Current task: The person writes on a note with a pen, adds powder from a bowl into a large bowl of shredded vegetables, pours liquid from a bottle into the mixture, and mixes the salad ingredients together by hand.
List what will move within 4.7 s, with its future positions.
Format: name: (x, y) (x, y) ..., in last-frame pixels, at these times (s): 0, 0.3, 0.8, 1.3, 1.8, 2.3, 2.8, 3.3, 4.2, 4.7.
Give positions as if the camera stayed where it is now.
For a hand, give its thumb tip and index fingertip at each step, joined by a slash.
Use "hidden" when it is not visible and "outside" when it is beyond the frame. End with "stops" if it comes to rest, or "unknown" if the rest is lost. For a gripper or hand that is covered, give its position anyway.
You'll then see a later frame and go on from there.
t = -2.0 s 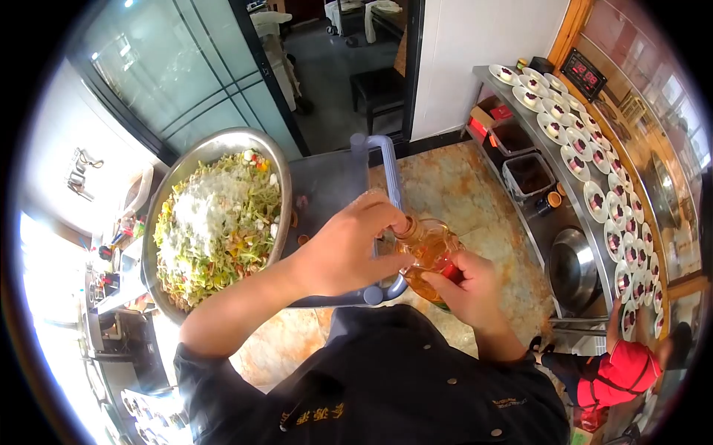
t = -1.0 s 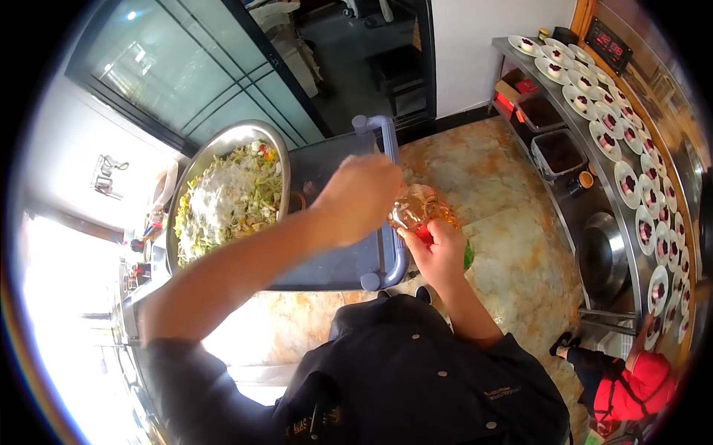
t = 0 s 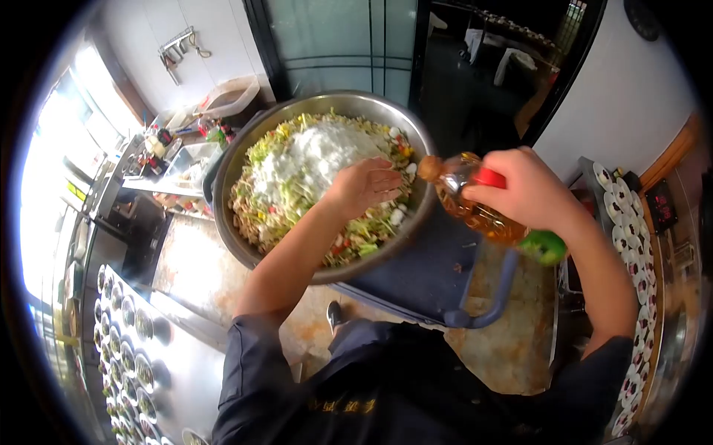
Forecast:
plastic bottle with green label: (494, 211) (406, 82) (346, 47) (282, 115) (237, 159) (239, 136) (248, 98) (272, 88) (244, 81) (314, 84)
left hand: (378, 162)/(389, 166) (337, 130)/(346, 134) (324, 118)/(331, 115) (314, 108)/(314, 118) (306, 131)/(318, 121) (228, 154)/(205, 114) (213, 130)/(243, 75) (253, 100)/(289, 67) (231, 93)/(257, 63) (302, 94)/(327, 67)
right hand: (472, 194)/(494, 190) (350, 127)/(364, 112) (311, 102)/(317, 94) (266, 103)/(290, 96) (257, 113)/(256, 126) (287, 85)/(281, 93) (275, 92)/(279, 81) (256, 108)/(295, 72) (236, 98)/(267, 62) (302, 99)/(332, 65)

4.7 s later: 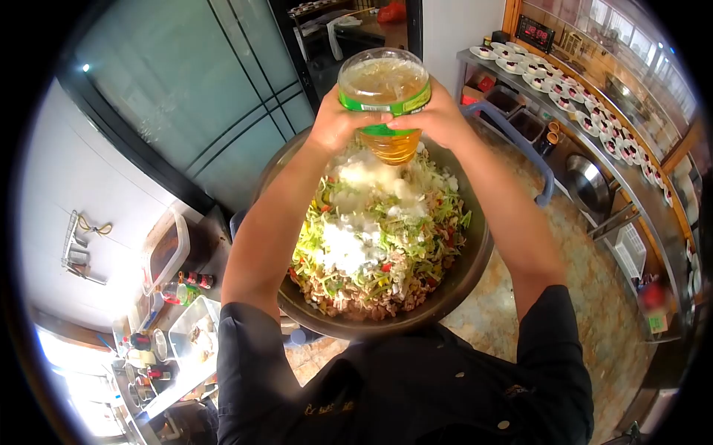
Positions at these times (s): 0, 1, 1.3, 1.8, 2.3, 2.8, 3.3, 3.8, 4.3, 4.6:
plastic bottle with green label: (385, 103) (372, 113) (337, 114) (309, 165) (379, 133) (346, 189) (335, 125) (267, 164) (402, 112) (404, 108)
left hand: (385, 118)/(376, 84) (369, 128)/(364, 90) (339, 145)/(336, 96) (308, 199)/(312, 137) (376, 162)/(365, 105) (347, 216)/(337, 159) (339, 151)/(327, 100) (282, 194)/(263, 141) (403, 124)/(389, 77) (407, 133)/(399, 73)
right hand: (391, 122)/(392, 76) (378, 134)/(378, 85) (347, 147)/(351, 90) (319, 204)/(323, 129) (386, 166)/(389, 108) (358, 220)/(361, 161) (350, 149)/(346, 95) (291, 195)/(268, 126) (415, 128)/(405, 77) (415, 133)/(409, 78)

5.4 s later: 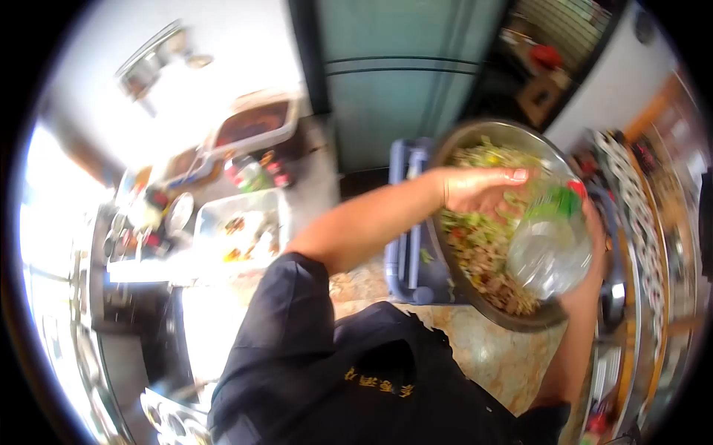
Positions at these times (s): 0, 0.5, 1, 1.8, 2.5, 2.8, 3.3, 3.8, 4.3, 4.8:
plastic bottle with green label: (550, 236) (313, 186) (309, 196) hidden hidden hidden hidden hidden hidden hidden
shredded vegetable salad: (490, 231) (490, 231) (490, 231) (516, 223) (516, 215) (532, 202) (528, 192) (542, 180) (534, 182) (549, 170)
left hand: (528, 183)/(536, 177) (323, 194)/(302, 180) (319, 214)/(297, 210) (533, 200)/(512, 184) (529, 206)/(511, 193) (556, 185)/(545, 177) (535, 185)/(500, 179) (562, 171)/(558, 167) (541, 180)/(524, 190) (561, 168)/(554, 168)
right hand: (560, 242)/(573, 211) (391, 233)/(403, 197) (395, 243)/(412, 231) (554, 215)/(563, 219) (552, 235)/(544, 236) (566, 203)/(560, 203) (572, 214)/(560, 216) (570, 177)/(566, 175) (558, 206)/(551, 217) (577, 170)/(574, 165)

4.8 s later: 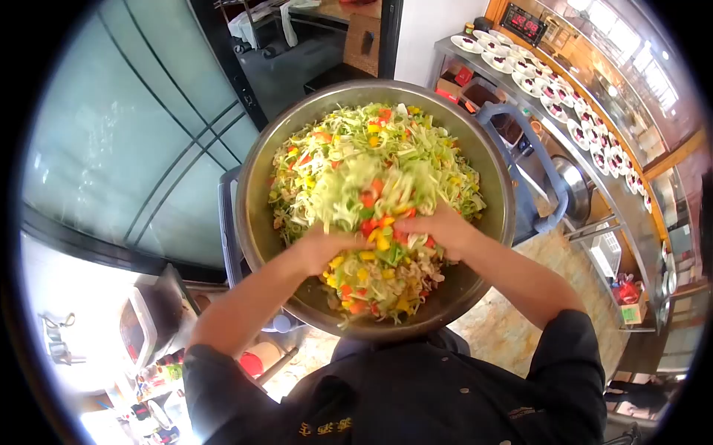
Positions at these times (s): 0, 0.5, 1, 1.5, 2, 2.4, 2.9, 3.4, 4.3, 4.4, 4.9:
shredded vegetable salad: (377, 202) (374, 201) (376, 197) (376, 196) (374, 196) (373, 188) (375, 194) (370, 189) (367, 198) (366, 195) (366, 188)
left hand: (370, 236)/(367, 226) (308, 197)/(296, 209) (355, 202)/(361, 210) (317, 159)/(305, 177) (351, 205)/(352, 207) (360, 175)/(355, 163) (305, 195)/(294, 186) (358, 176)/(358, 180) (337, 184)/(331, 191) (345, 173)/(343, 177) (339, 159)/(329, 137)
right hand: (399, 222)/(398, 199) (451, 195)/(458, 187) (425, 200)/(414, 193) (451, 162)/(452, 150) (419, 184)/(414, 194) (412, 156)/(399, 165) (440, 153)/(439, 157) (405, 156)/(408, 172) (409, 168)/(406, 179) (407, 167)/(400, 178) (389, 111)/(401, 119)

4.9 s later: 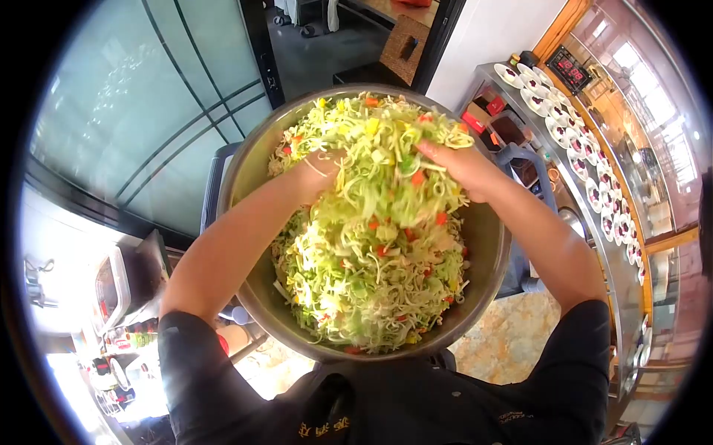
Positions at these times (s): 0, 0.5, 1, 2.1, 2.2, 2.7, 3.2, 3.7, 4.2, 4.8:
shredded vegetable salad: (371, 222) (370, 215) (371, 217) (364, 226) (364, 226) (363, 212) (360, 225) (360, 220) (353, 216) (359, 216)
left hand: (350, 188)/(345, 156) (330, 182)/(325, 187) (344, 145)/(342, 153) (343, 150)/(325, 141) (322, 162)/(306, 148) (342, 153)/(340, 154) (306, 192)/(277, 175) (324, 198)/(326, 189) (347, 266)/(344, 204) (308, 171)/(297, 143)
right hand: (419, 154)/(428, 159) (410, 174)/(408, 174) (411, 135)/(400, 148) (416, 155)/(409, 143) (425, 161)/(422, 142) (382, 144)/(376, 144) (435, 193)/(437, 157) (387, 191)/(390, 188) (413, 245)/(405, 190) (400, 157)/(398, 142)

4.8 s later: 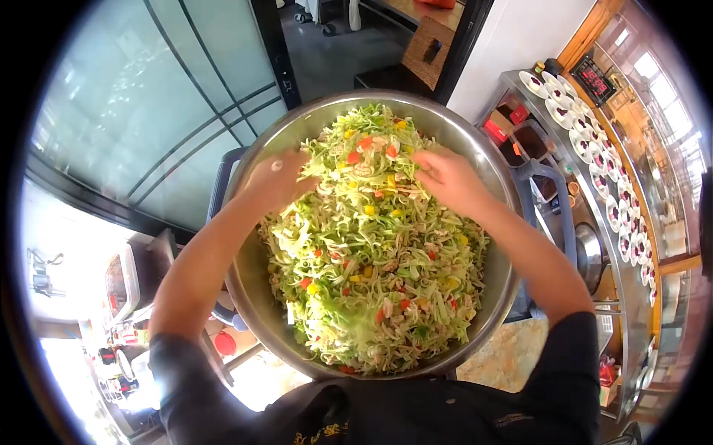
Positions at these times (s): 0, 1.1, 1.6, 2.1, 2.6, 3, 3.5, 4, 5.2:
shredded vegetable salad: (374, 243) (373, 280) (373, 280) (374, 255) (374, 257) (372, 250) (375, 243) (374, 243) (369, 244)
left hand: (322, 191)/(311, 158) (406, 223)/(421, 202) (400, 218)/(405, 209) (301, 208)/(292, 198) (386, 222)/(373, 193) (312, 228)/(283, 212) (345, 200)/(351, 200) (306, 228)/(297, 234) (312, 250)/(314, 254)
right hand: (421, 181)/(420, 164) (410, 209)/(403, 207) (411, 204)/(407, 212) (454, 222)/(454, 207) (392, 218)/(410, 186) (456, 244)/(464, 226) (419, 224)/(417, 224) (449, 241)/(446, 236) (430, 254)/(427, 260)

